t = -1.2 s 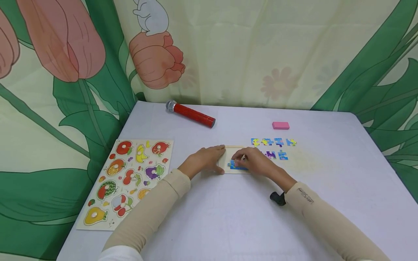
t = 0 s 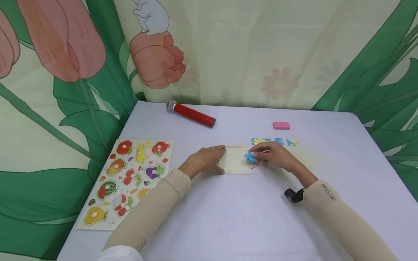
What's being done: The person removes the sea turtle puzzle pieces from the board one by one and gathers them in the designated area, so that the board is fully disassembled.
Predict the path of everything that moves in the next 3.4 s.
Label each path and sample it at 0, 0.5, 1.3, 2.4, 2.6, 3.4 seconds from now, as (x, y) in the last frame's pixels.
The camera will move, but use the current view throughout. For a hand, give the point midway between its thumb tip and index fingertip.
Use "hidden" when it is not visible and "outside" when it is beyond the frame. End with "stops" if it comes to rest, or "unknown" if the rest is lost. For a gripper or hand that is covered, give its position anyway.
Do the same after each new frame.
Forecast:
blue jigsaw piece: (250, 157) (295, 153) hidden (296, 155) stops
pink and blue jigsaw piece: (252, 165) (252, 165) (252, 165) (263, 169) stops
right hand: (255, 155) (297, 149) (284, 152) (266, 169) (265, 169) (264, 166)

